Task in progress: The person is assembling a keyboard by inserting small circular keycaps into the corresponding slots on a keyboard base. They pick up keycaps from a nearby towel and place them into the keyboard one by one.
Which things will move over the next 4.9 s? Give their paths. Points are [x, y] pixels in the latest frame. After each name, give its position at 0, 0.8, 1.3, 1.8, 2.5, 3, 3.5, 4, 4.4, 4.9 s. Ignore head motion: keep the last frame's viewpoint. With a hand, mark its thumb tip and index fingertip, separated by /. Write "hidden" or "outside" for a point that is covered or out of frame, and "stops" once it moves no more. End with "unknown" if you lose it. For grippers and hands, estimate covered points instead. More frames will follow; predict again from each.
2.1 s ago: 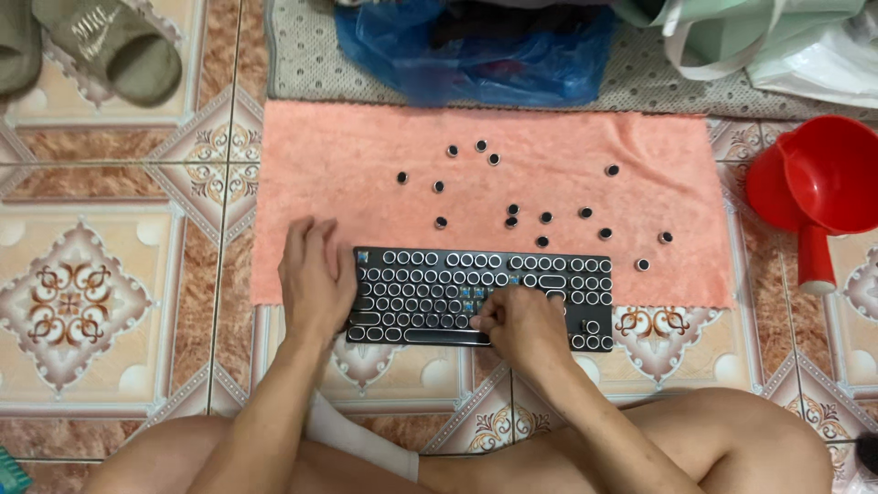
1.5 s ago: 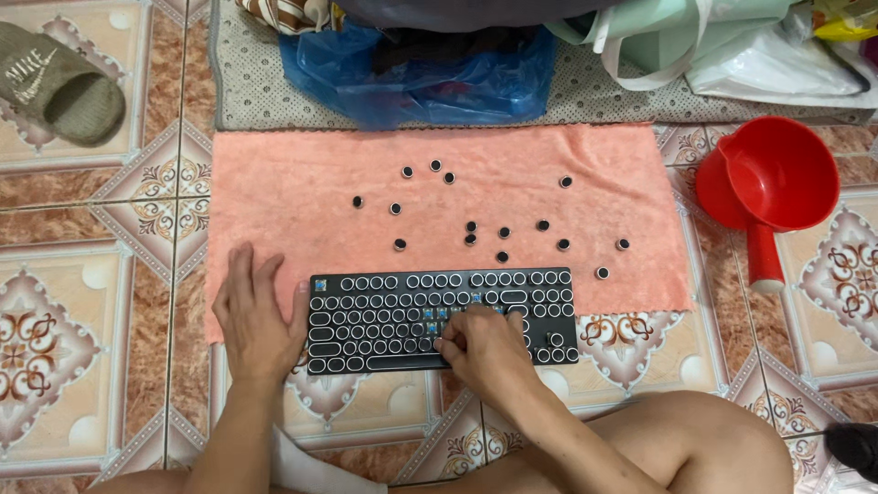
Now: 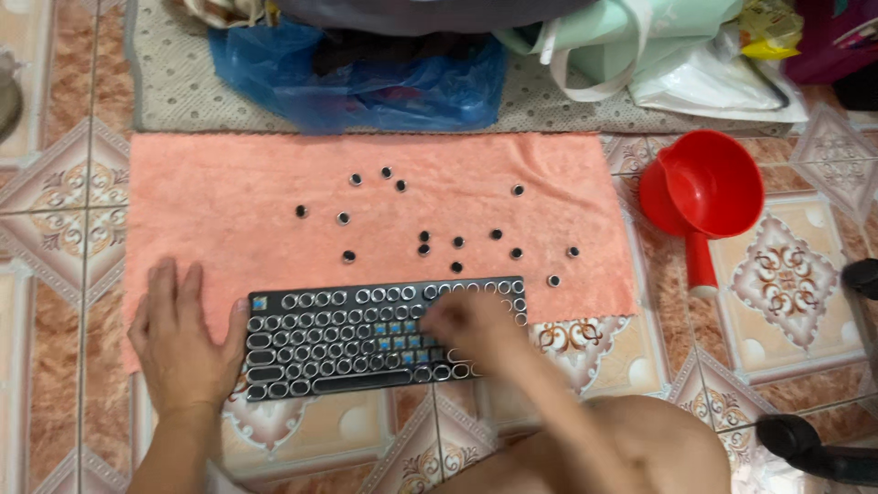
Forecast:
round black keycap: [572, 251] [580, 253] [573, 253] [514, 288] [407, 352] [384, 338] [387, 336] [398, 328] [391, 341] [402, 321]
right hand: [429, 325]/[423, 327] [575, 247]/[581, 246] [568, 250]/[580, 246] [361, 409]/[360, 400] [403, 361]/[402, 353] [385, 349]/[381, 339] [386, 346]/[383, 338] [399, 341]/[395, 328] [387, 351]/[394, 349] [401, 333]/[401, 326]

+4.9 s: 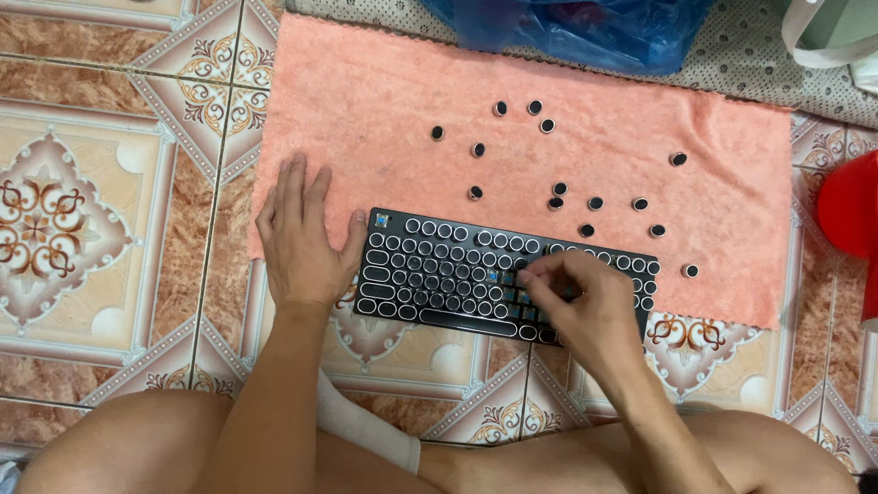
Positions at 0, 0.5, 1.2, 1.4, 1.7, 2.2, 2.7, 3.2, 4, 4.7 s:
round black keycap: [521, 272] [500, 292] stops
round black keycap: [501, 108] [501, 108] [501, 108] [501, 108] [501, 108] [500, 109] [519, 263] [509, 279] stops
right hand: [524, 284]/[526, 278] [512, 308]/[500, 304] [513, 311]/[508, 318] [513, 312]/[508, 317] [515, 302]/[503, 298] [510, 110]/[498, 103] [522, 274]/[521, 262] [512, 287]/[513, 275] [530, 277]/[534, 272] [637, 215]/[635, 195]

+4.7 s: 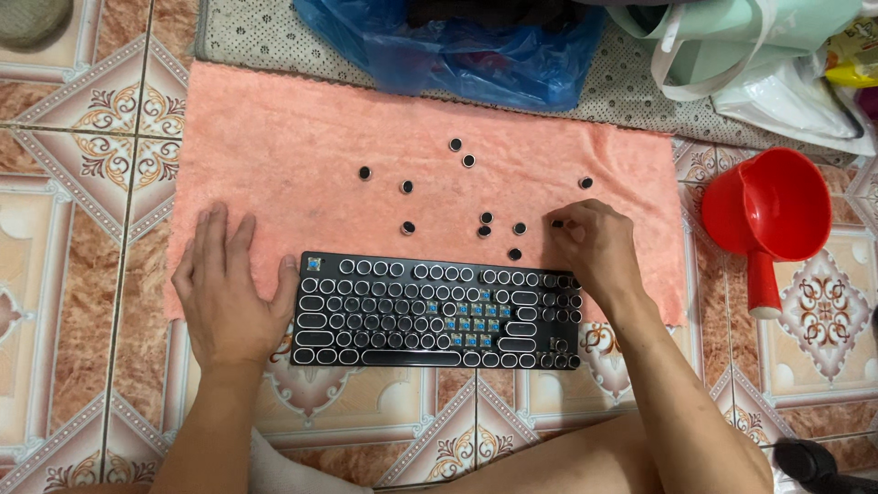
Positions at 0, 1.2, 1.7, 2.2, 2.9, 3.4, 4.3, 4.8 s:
round black keycap: hidden [603, 277] [545, 285] [424, 303] [428, 302] [428, 305] [456, 302] [422, 307]
right hand: [554, 234]/[550, 216] [603, 284]/[600, 272] [560, 304]/[555, 285] [434, 314]/[427, 305] [438, 308]/[439, 299] [446, 298]/[437, 300] [477, 314]/[458, 306] [429, 319]/[428, 302]

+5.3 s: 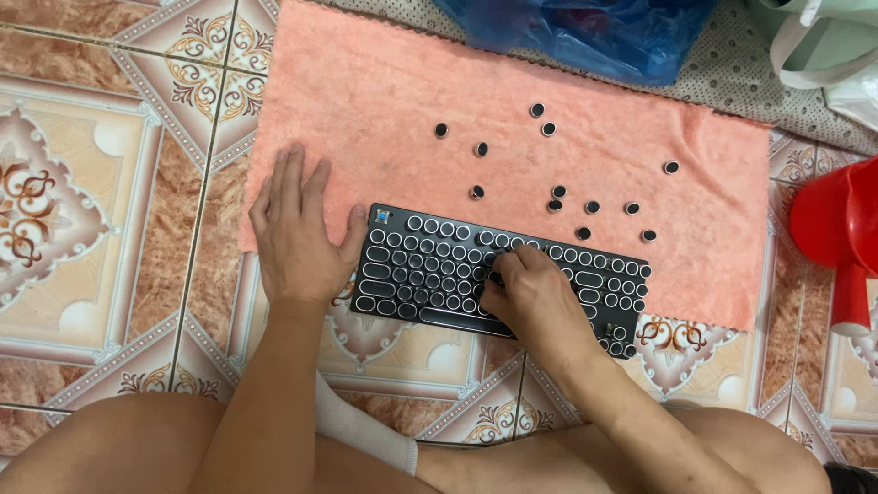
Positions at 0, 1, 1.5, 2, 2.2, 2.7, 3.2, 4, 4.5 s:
round black keycap: [477, 192] [477, 192] [477, 192] [477, 192] [477, 192] [476, 185] [533, 307] [517, 306] [516, 307]
right hand: [490, 287]/[501, 274] [485, 281]/[504, 276] [484, 274]/[496, 274] [470, 312]/[490, 275] [472, 297]/[488, 285] [479, 200]/[472, 183] [532, 319]/[527, 303] [516, 312]/[517, 308] [516, 311]/[517, 312]

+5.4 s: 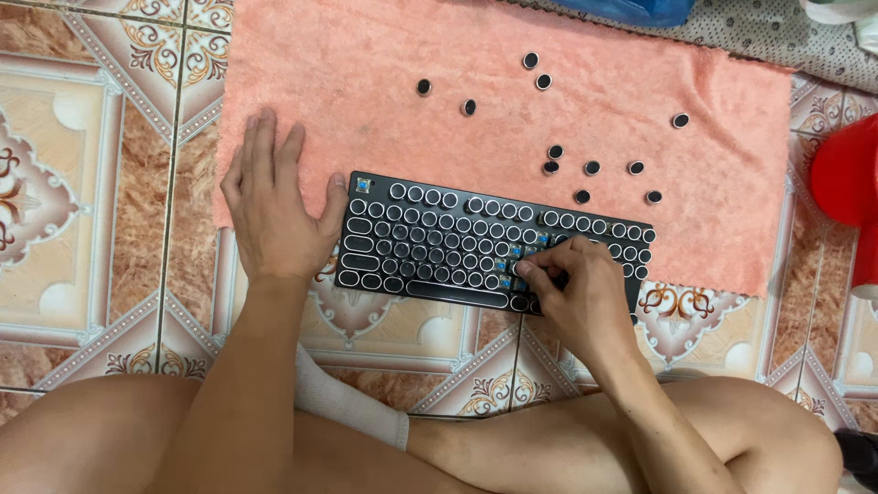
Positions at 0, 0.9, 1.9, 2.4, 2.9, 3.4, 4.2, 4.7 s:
left hand: [343, 174]/[302, 130] [336, 174]/[304, 128] [336, 174]/[304, 127] [335, 173]/[303, 127] [334, 173]/[303, 128] [334, 173]/[302, 126] [335, 171]/[303, 126] [314, 122]/[307, 99]
right hand: [521, 269]/[525, 265] [506, 262]/[509, 268] [502, 261]/[507, 272] [503, 260]/[505, 270] [505, 261]/[510, 271] [527, 261]/[530, 261] [512, 256]/[522, 272] [511, 259]/[521, 264]

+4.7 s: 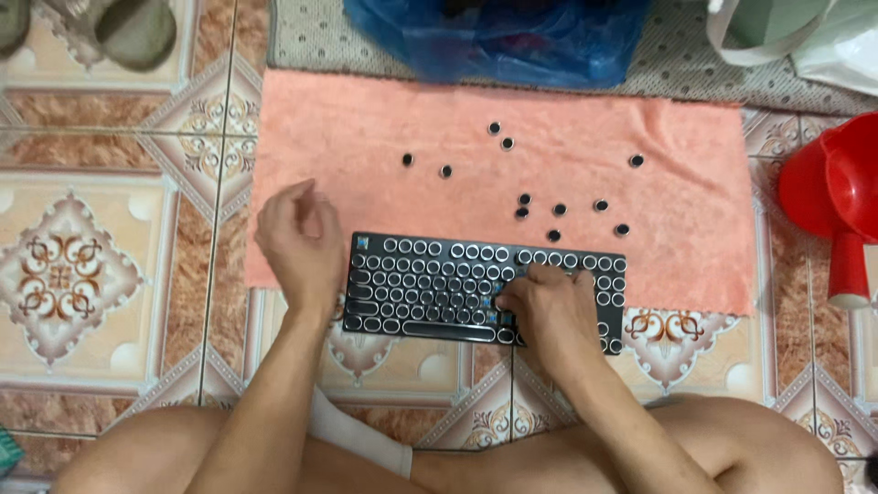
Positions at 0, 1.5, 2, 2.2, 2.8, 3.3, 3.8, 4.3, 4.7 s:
round black keycap: [446, 170] [481, 294] [485, 294] [484, 295] [486, 295] [489, 302] stops
left hand: [322, 202]/[316, 185] [476, 304]/[489, 283] [482, 297]/[494, 288] [481, 302]/[492, 284] [481, 304]/[488, 277] [488, 305]/[476, 272] [482, 306]/[476, 262] [469, 298]/[477, 267] [475, 297]/[477, 266]
right hand: [498, 299]/[508, 304] [498, 314]/[486, 302] [495, 312]/[491, 305] [497, 310]/[491, 304] [496, 305]/[494, 300] [505, 318]/[495, 298] [498, 315]/[497, 300] [499, 318]/[501, 301] [496, 311]/[502, 303]

